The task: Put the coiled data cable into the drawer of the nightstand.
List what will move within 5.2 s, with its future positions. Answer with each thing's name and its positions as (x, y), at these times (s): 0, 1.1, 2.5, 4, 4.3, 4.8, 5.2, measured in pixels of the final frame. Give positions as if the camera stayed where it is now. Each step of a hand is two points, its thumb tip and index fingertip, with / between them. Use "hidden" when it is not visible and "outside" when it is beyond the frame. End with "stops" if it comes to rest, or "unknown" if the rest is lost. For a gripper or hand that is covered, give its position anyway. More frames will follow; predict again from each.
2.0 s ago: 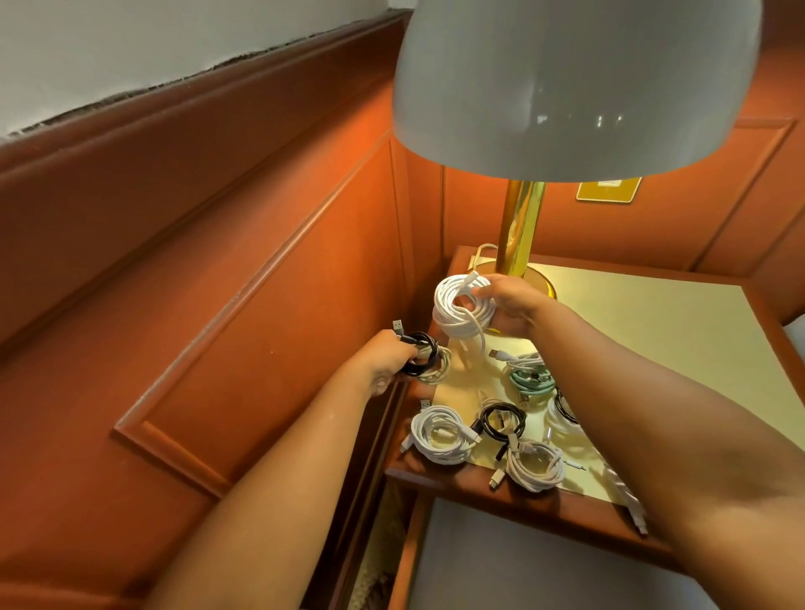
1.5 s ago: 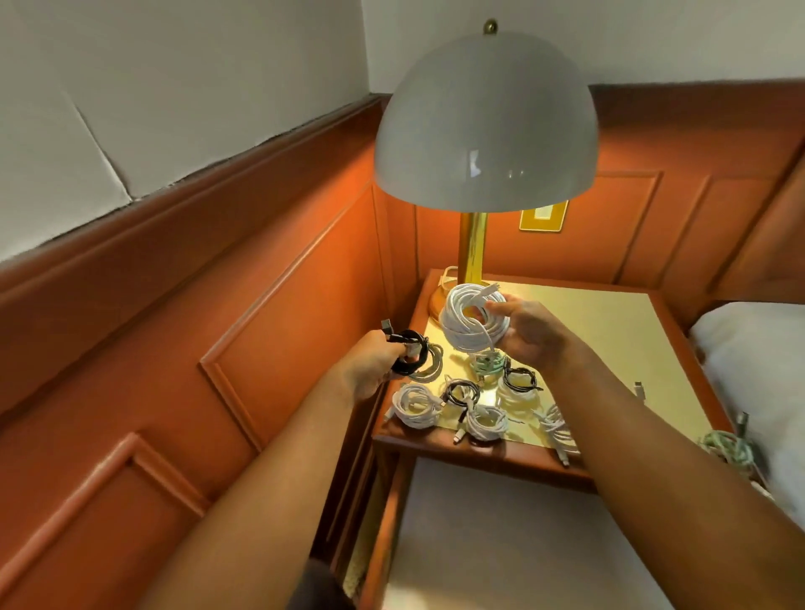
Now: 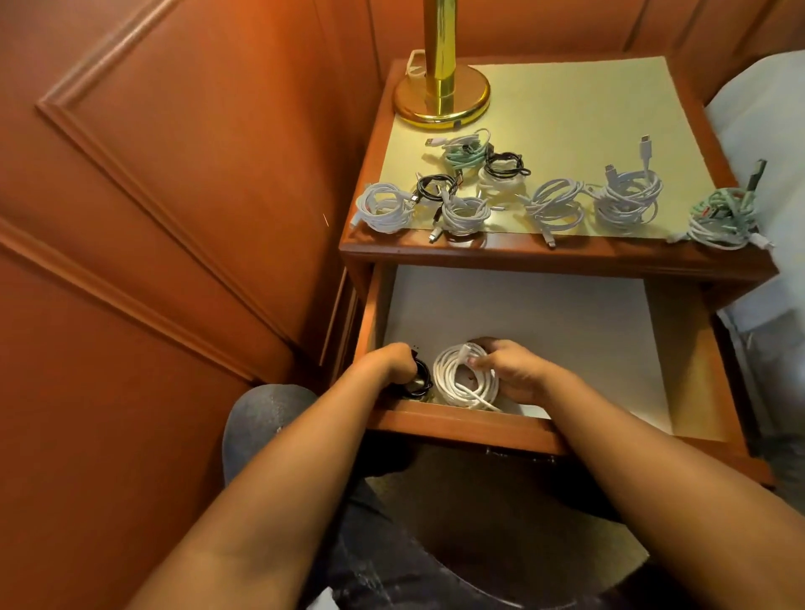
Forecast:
white coiled USB cable: (384, 208) (384, 208) (384, 208) (383, 204) (367, 202) (358, 186) (365, 203)
black and white coiled cable bundle: (435, 189) (435, 189) (435, 189) (423, 187) (420, 175) (410, 149) (434, 177)
left hand: (410, 368)/(403, 368) (395, 372)/(415, 347) (379, 185)/(372, 193) (382, 190)/(382, 197) (365, 186)/(368, 186) (353, 171)/(357, 174) (358, 183)/(366, 187)
right hand: (468, 368)/(456, 356) (479, 381)/(465, 348) (423, 158)/(431, 153) (405, 167)/(412, 171) (406, 151)/(409, 160) (399, 123)/(400, 136) (430, 157)/(427, 159)

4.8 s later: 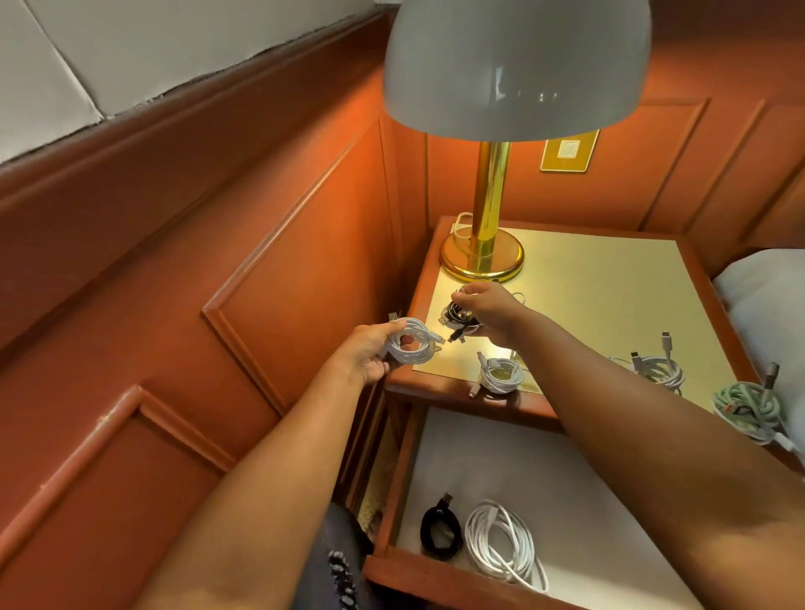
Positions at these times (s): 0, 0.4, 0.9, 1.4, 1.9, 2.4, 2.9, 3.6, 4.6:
white coiled USB cable: (411, 341) (419, 366) (446, 441) (455, 459) (460, 468) (461, 481) (459, 481) (456, 481) (449, 481)
black and white coiled cable bundle: (459, 316) (481, 353) (514, 446) (507, 467) (513, 464) (494, 479) stops
left hand: (407, 327)/(411, 330) (415, 347)/(421, 351) (445, 421)/(449, 421) (457, 444)/(459, 444) (444, 456)/(451, 457) (448, 465)/(442, 470) (435, 474)/(432, 469) (441, 474)/(433, 461) (495, 374)/(497, 376)
right hand: (452, 295)/(450, 302) (479, 336)/(477, 336) (515, 427)/(511, 424) (504, 458)/(506, 452) (511, 459)/(507, 456) (497, 466)/(491, 459) (515, 477)/(494, 464) (506, 469)/(495, 475) (550, 373)/(535, 383)

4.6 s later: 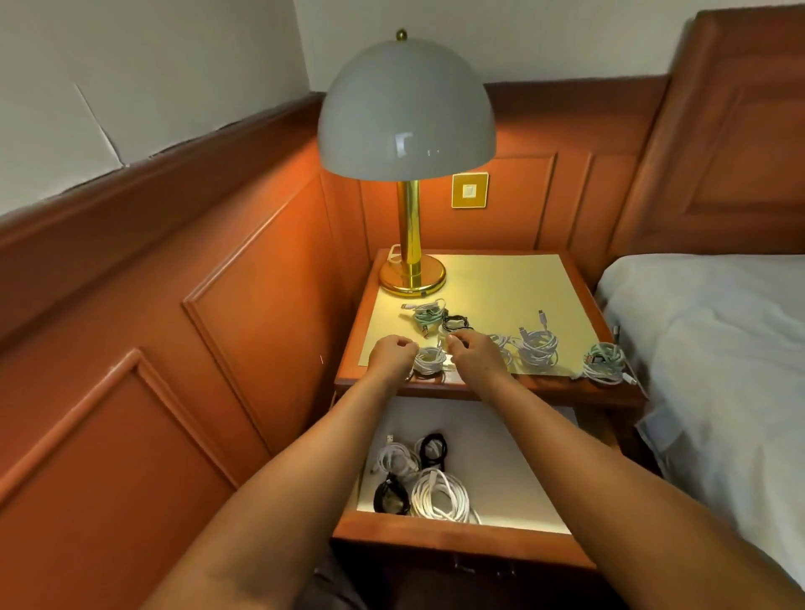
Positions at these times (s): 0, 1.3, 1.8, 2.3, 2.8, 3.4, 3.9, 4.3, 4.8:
small white coiled cable: (429, 361) (424, 348) (408, 341) (394, 325) (394, 320) (455, 401) (483, 470) (495, 504) (494, 513)
green and white coiled cable bundle: (428, 314) (420, 317) (419, 306) (418, 288) (440, 286) (505, 389) (527, 479) (539, 505) (532, 514)
left hand: (416, 348)/(419, 351) (413, 348)/(410, 351) (403, 346)/(409, 341) (391, 333)/(394, 323) (382, 301)/(400, 311) (454, 390)/(460, 393) (485, 464)/(484, 470) (503, 494)/(498, 490) (497, 494)/(497, 483)
right hand: (451, 337)/(444, 349) (416, 311)/(423, 306) (415, 305)/(418, 303) (417, 286)/(415, 284) (439, 283)/(436, 277) (507, 386)/(503, 374) (525, 482)/(527, 474) (535, 504)/(535, 499) (531, 504)/(519, 489)

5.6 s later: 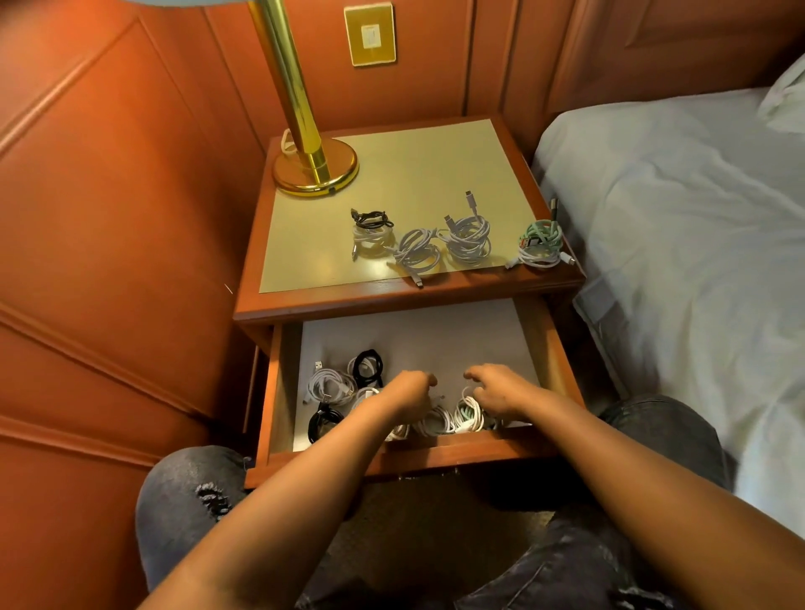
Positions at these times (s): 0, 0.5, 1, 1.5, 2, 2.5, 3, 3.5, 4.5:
thin black and white cable coil bundle: (372, 226) (372, 226) (372, 226) (376, 227) (365, 227) (354, 225) (349, 225) (346, 208) (408, 322)
loosely coiled white cable: (416, 250) (416, 250) (416, 250) (416, 250) (415, 246) (404, 231) (391, 212) (391, 178) (471, 309)
left hand: (422, 395)/(432, 376) (386, 277)/(399, 277) (364, 207)/(350, 223) (362, 226)/(357, 225) (358, 227)/(357, 226) (348, 214)/(351, 218) (342, 214)/(347, 221) (337, 198)/(342, 204) (398, 308)/(410, 310)
right hand: (473, 387)/(464, 370) (434, 259)/(430, 266) (387, 223)/(401, 224) (389, 256)/(406, 240) (382, 246)/(401, 239) (369, 221)/(394, 229) (384, 204)/(381, 208) (392, 171)/(378, 165) (470, 298)/(455, 295)

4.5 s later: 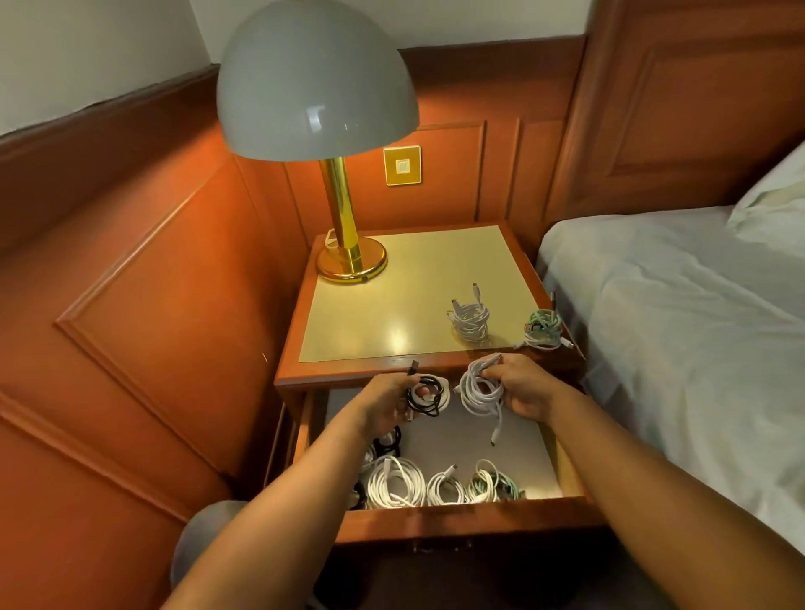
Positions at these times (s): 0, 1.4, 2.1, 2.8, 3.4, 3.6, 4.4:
thin black and white cable coil bundle: (428, 395) (431, 442) (424, 450) stops
loosely coiled white cable: (482, 386) (468, 431) stops
grey-white coiled cable bundle: (469, 321) (469, 321) (469, 321) (474, 321) (484, 326) (490, 323) (488, 333)
mint green and white coiled cable bundle: (543, 330) (543, 330) (543, 330) (539, 333) (530, 334) (527, 334) (523, 330)
left hand: (419, 382)/(429, 385) (426, 431)/(422, 407) (458, 353)/(463, 364) (482, 312)/(474, 319) (484, 325)/(485, 325) (489, 323)/(489, 321) (490, 326)/(478, 316)
right hand: (481, 377)/(468, 373) (473, 431)/(478, 426) (505, 371)/(502, 361) (531, 308)/(555, 316) (521, 309)/(539, 321) (518, 314)/(536, 324) (520, 314)/(529, 317)

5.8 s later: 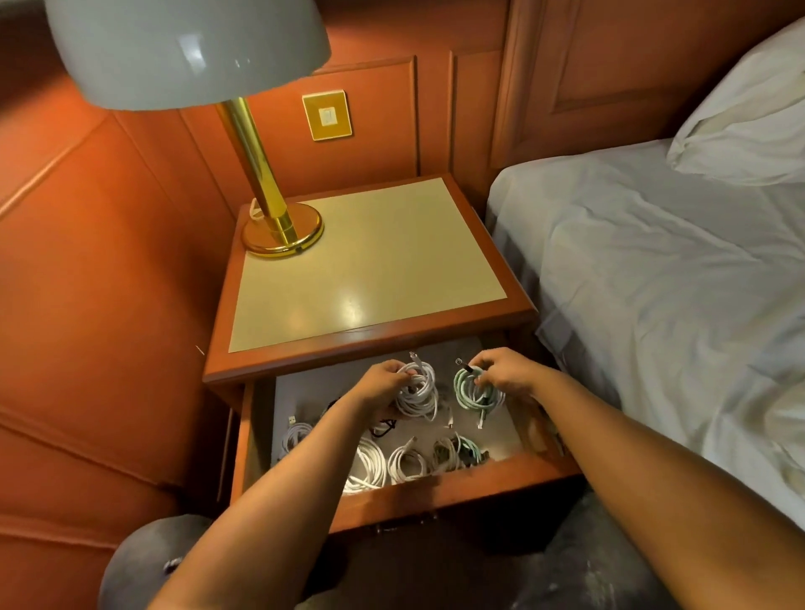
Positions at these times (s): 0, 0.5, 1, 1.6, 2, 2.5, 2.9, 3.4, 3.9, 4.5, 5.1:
grey-white coiled cable bundle: (416, 387) (397, 382) (385, 395) (382, 389) (381, 391) (377, 393) (371, 396) stops
mint green and white coiled cable bundle: (478, 387) (465, 401) (461, 405) (458, 399) (460, 406) stops
wooden nightstand drawer: (402, 430) (402, 430) (402, 430) (402, 430) (402, 430) (402, 430) (402, 430) (402, 430) (402, 430) (394, 428) (396, 405)
left hand: (417, 378)/(416, 377) (395, 374)/(398, 368) (378, 393)/(380, 389) (375, 385)/(366, 378) (368, 388)/(367, 387) (379, 410)/(364, 391) (369, 411)/(359, 422) (361, 422)/(353, 415) (376, 511)/(342, 487) (375, 516)/(345, 490) (374, 473)/(348, 455)
right hand: (480, 387)/(469, 379) (472, 384)/(474, 390) (467, 393)/(458, 398) (463, 391)/(449, 384) (468, 401)/(461, 390) (458, 409)/(466, 415) (453, 405)/(461, 384) (439, 415)/(451, 396) (417, 494)/(441, 449) (419, 501)/(432, 463) (416, 459)/(427, 429)

